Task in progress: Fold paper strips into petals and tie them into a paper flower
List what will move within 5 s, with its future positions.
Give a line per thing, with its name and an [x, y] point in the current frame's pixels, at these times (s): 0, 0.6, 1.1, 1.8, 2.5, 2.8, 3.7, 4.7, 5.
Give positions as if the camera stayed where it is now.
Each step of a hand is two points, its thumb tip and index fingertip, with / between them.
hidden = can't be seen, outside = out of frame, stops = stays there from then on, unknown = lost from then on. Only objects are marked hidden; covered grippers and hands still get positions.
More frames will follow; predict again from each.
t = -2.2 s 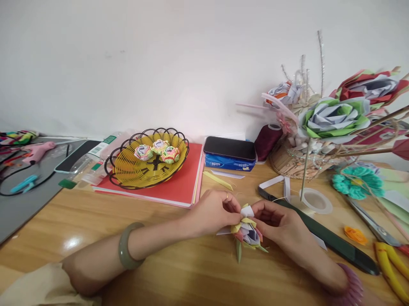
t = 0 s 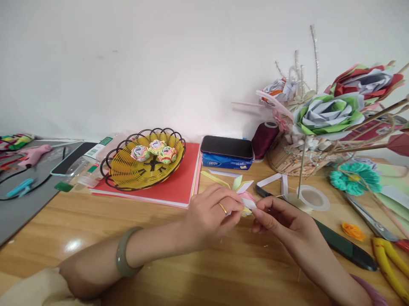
multicolored folded paper flower: [245, 201] [244, 202] [244, 205] [244, 235] [242, 219] [242, 216] [244, 227] [249, 229] [254, 222]
left hand: [240, 209]/[243, 212] [236, 198]/[235, 202] [238, 195]/[232, 200] [241, 212]/[246, 217] [235, 219]/[245, 207] [239, 217]/[241, 210] [239, 212]/[246, 211] [247, 218]/[255, 218] [249, 218]/[255, 222]
right hand: [253, 209]/[255, 218] [257, 209]/[258, 217] [258, 206]/[261, 216] [245, 234]/[232, 218] [255, 212]/[246, 209] [254, 213]/[244, 210] [255, 224]/[245, 215] [258, 222]/[259, 216] [265, 224]/[265, 225]

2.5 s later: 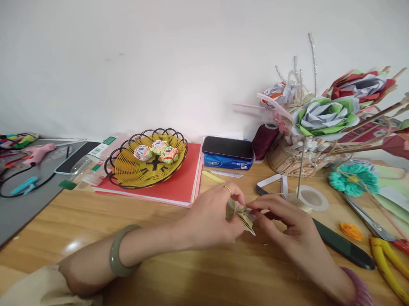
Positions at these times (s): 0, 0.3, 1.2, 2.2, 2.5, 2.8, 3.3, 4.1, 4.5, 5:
multicolored folded paper flower: [243, 218] [243, 214] [244, 225] [249, 227] [255, 220] [256, 223] [255, 225] [255, 226] [257, 226] [255, 248]
left hand: [236, 217]/[246, 205] [240, 215]/[242, 209] [240, 211]/[247, 210] [248, 216]/[256, 216] [250, 216]/[255, 220] [247, 222]/[254, 224] [249, 234]/[258, 229] [248, 239]/[250, 242] [251, 236]/[254, 236] [257, 236]/[248, 223]
right hand: [256, 211]/[247, 208] [254, 212]/[244, 209] [255, 222]/[246, 213] [258, 219]/[259, 214] [266, 221]/[265, 223] [263, 228]/[260, 223] [268, 234]/[259, 233] [271, 233]/[258, 237] [269, 233]/[266, 241] [255, 230]/[257, 237]

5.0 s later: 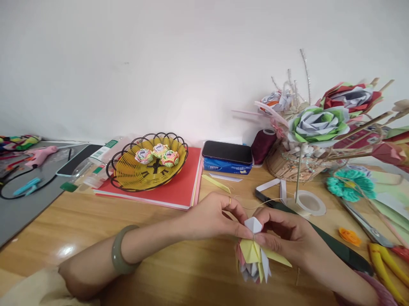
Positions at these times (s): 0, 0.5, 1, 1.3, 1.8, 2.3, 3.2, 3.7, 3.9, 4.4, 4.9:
multicolored folded paper flower: [253, 252] [252, 246] [252, 247] [251, 246] [250, 252] [254, 251] [256, 248] [253, 251] [254, 251] [253, 235] [250, 207]
left hand: [255, 240]/[247, 227] [250, 229]/[248, 223] [250, 230]/[245, 223] [247, 229]/[246, 222] [250, 227]/[247, 227] [256, 237]/[249, 230] [252, 234]/[248, 223] [245, 233]/[242, 227] [242, 231]/[242, 231] [245, 201]/[252, 195] [248, 215]/[242, 213]
right hand: [253, 234]/[256, 241] [251, 227]/[253, 231] [249, 227]/[252, 230] [248, 225]/[253, 227] [250, 232]/[254, 232] [251, 230]/[255, 230] [246, 229]/[256, 229] [247, 232]/[260, 236] [254, 228]/[257, 235] [266, 225]/[262, 226] [273, 211]/[274, 207]

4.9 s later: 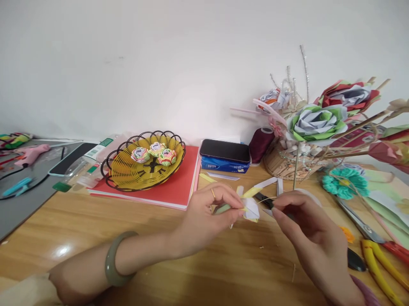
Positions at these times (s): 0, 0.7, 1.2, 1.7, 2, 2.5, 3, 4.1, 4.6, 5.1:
multicolored folded paper flower: [248, 206] [246, 208] [250, 211] [250, 213] [246, 212] [243, 245] [242, 236] [249, 222] stops
left hand: [246, 213]/[240, 212] [239, 213]/[242, 217] [237, 215]/[237, 217] [237, 209]/[234, 211] [236, 201]/[231, 203] [252, 227]/[247, 219] [236, 201]/[245, 204] [245, 216]/[248, 215] [246, 219]/[249, 216] [248, 222]/[249, 218]
right hand: [271, 209]/[271, 206] [258, 212]/[262, 224] [267, 209]/[265, 222] [270, 208]/[269, 222] [265, 206]/[268, 222] [262, 216]/[249, 209] [252, 220]/[246, 216] [257, 225]/[251, 217] [258, 228]/[251, 219] [255, 224]/[255, 226]

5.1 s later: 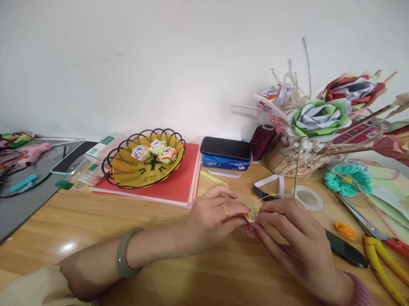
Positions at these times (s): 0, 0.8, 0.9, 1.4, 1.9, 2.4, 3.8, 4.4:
multicolored folded paper flower: [251, 220] [251, 233] [251, 234] [252, 235] [252, 235] [253, 235] [239, 196] [239, 197]
left hand: [249, 219]/[250, 215] [253, 222]/[250, 219] [253, 226]/[251, 217] [247, 229]/[248, 225] [247, 229]/[247, 226] [246, 230]/[249, 224] [238, 189]/[243, 182] [238, 192]/[240, 186]
right hand: [256, 221]/[256, 223] [265, 224]/[259, 227] [265, 226]/[257, 229] [270, 229]/[256, 236] [268, 232]/[256, 237] [266, 232]/[256, 235] [244, 188]/[244, 191] [246, 191]/[244, 194]

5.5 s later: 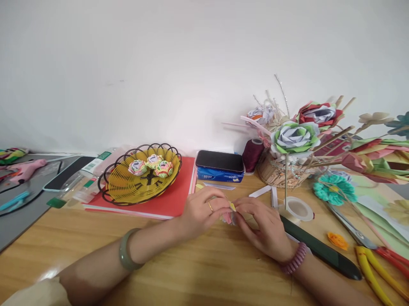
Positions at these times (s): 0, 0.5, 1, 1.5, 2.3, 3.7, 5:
multicolored folded paper flower: [229, 215] [230, 214] [230, 214] [233, 216] [233, 223] [231, 235] [229, 233]
left hand: [229, 207]/[230, 212] [228, 210]/[228, 213] [231, 207]/[226, 209] [233, 205]/[229, 203] [231, 217]/[227, 207] [228, 226]/[229, 218] [229, 224]/[227, 216]
right hand: [238, 214]/[235, 212] [238, 215]/[232, 209] [237, 209]/[233, 204] [237, 204]/[239, 202] [230, 206]/[235, 205] [228, 220]/[231, 217] [228, 222]/[234, 220]

